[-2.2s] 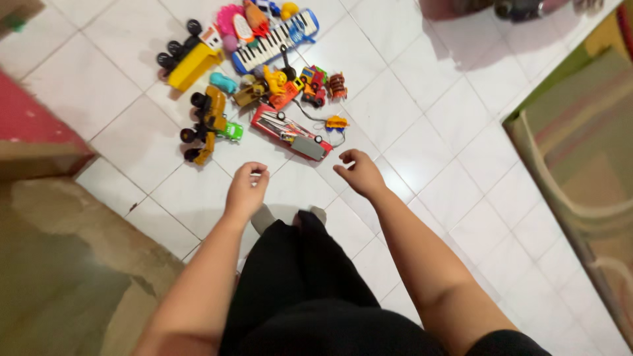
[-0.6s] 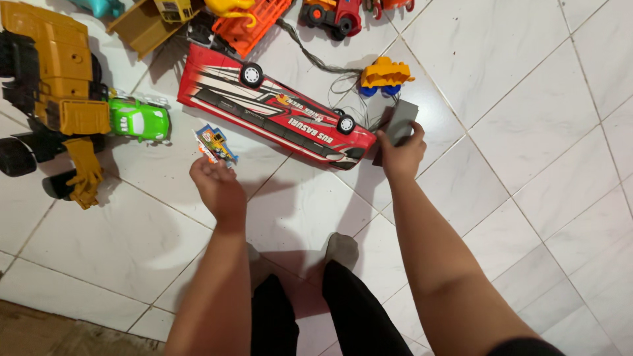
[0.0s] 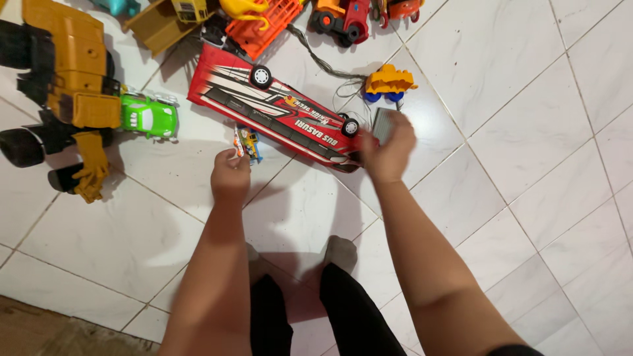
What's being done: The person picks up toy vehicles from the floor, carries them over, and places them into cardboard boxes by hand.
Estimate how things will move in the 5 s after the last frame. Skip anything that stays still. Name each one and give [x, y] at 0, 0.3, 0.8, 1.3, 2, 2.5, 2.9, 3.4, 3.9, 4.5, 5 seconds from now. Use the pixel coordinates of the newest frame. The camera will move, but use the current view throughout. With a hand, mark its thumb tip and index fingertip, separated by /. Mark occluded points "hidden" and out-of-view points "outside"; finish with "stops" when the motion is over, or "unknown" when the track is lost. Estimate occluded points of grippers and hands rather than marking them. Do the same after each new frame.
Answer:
red toy bus with pull string: [281, 109] [283, 110] [279, 148] [312, 266] hidden hidden hidden outside [165, 115] [186, 108] [189, 106]
flat gray plastic cover: [383, 125] [382, 140] stops
toy truck with yellow cab and orange cage: [265, 24] [265, 24] [265, 24] [341, 205] outside [333, 203] [282, 93] stops
left hand: [247, 157]/[234, 152] [245, 151]/[233, 147] [234, 173]/[232, 168] [312, 337]/[286, 212] unknown
right hand: [362, 129]/[389, 112] [302, 162]/[318, 102] [317, 210]/[334, 140] outside/[482, 273] unknown

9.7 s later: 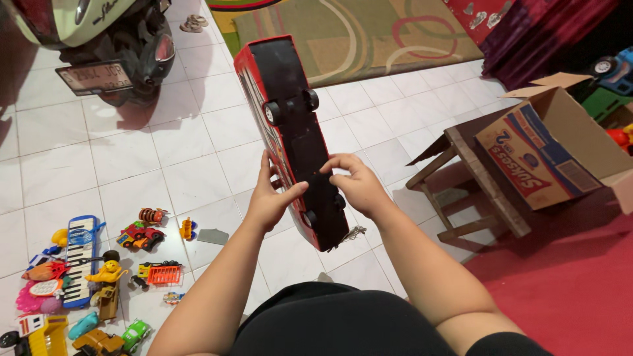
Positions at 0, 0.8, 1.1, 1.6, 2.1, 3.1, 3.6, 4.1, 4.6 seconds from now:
red toy bus with pull string: [292, 141] [297, 137] [297, 137] [319, 153] [327, 155] [324, 146] [361, 142] [377, 135] [401, 121]
left hand: [304, 187]/[264, 151] [311, 182]/[269, 147] [310, 181]/[270, 147] [323, 197]/[287, 151] [328, 198]/[296, 149] [335, 189]/[292, 144] [340, 182]/[316, 143] [337, 164]/[314, 148] [346, 149]/[330, 149]
right hand: [334, 181]/[325, 173] [338, 183]/[323, 174] [335, 182]/[324, 167] [328, 159]/[337, 141] [337, 153]/[345, 141] [329, 158]/[353, 130] [381, 137]/[361, 129] [405, 129]/[387, 121] [429, 119]/[412, 111]

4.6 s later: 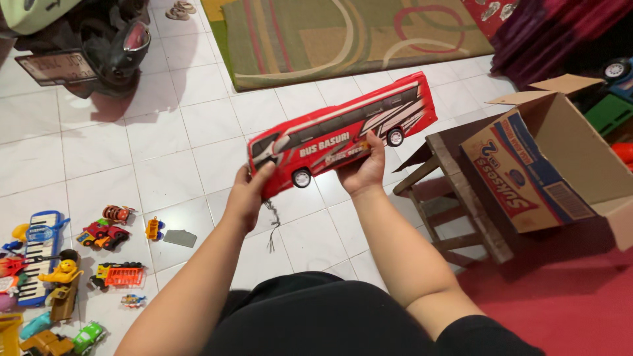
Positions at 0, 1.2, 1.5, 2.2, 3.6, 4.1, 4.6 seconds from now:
red toy bus with pull string: [340, 133] [422, 67] [445, 59] [451, 39] [439, 40] [446, 40] [454, 50]
left hand: [269, 165]/[263, 161] [365, 64]/[359, 62] [395, 46]/[382, 43] [394, 28]/[403, 38] [383, 38]/[394, 43] [388, 44]/[392, 53] [445, 67]/[431, 37]
right hand: [371, 133]/[355, 121] [471, 82]/[452, 78] [493, 83]/[471, 83] [526, 56]/[518, 48] [490, 59]/[469, 60] [495, 50]/[484, 47] [473, 54]/[481, 23]

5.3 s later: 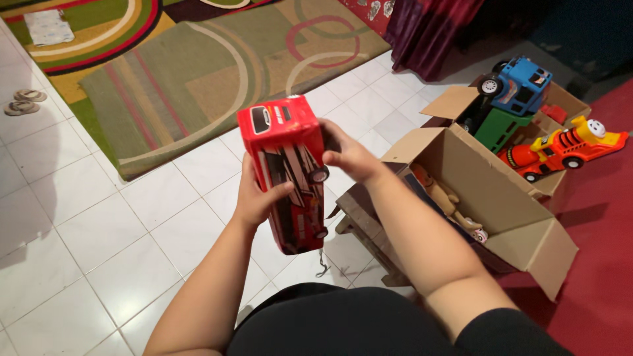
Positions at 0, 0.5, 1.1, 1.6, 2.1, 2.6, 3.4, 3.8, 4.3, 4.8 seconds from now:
red toy bus with pull string: [287, 173] [211, 154] [166, 171] [218, 154] [257, 177] [263, 177] [263, 160] [280, 168] [230, 149] [258, 135]
left hand: [290, 186]/[269, 144] [202, 162]/[185, 133] [101, 183]/[132, 171] [151, 179]/[183, 172] [198, 158]/[226, 166] [218, 156]/[234, 169] [200, 145]/[226, 149] [223, 145]/[252, 148] [168, 169]/[195, 167] [210, 156]/[224, 152]
right hand: [330, 158]/[306, 121] [277, 183]/[273, 146] [272, 171]/[274, 186] [245, 206]/[242, 209] [314, 168]/[315, 174] [315, 150]/[321, 154] [338, 143]/[340, 146] [352, 105]/[352, 105] [352, 163]/[362, 130] [341, 120]/[338, 111]

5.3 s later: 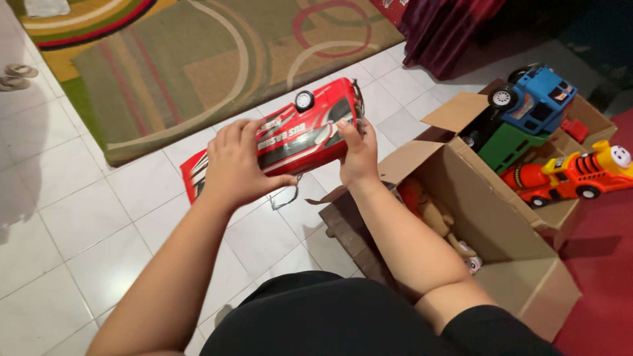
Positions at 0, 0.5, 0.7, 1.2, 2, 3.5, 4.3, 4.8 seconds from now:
red toy bus with pull string: [277, 141] [278, 129] [253, 109] [169, 59] [199, 25] [226, 14] [228, 17] [233, 23]
left hand: [293, 178]/[258, 132] [290, 155]/[249, 101] [260, 131]/[225, 83] [195, 89]/[168, 28] [194, 30]/outside [208, 22]/outside [206, 15]/outside [212, 25]/[246, 7]
right hand: [344, 123]/[348, 113] [326, 112]/[320, 110] [320, 74]/[314, 85] outside outside/[248, 16] [302, 19]/[301, 23] [298, 18]/[297, 25] [299, 29]/[300, 30]

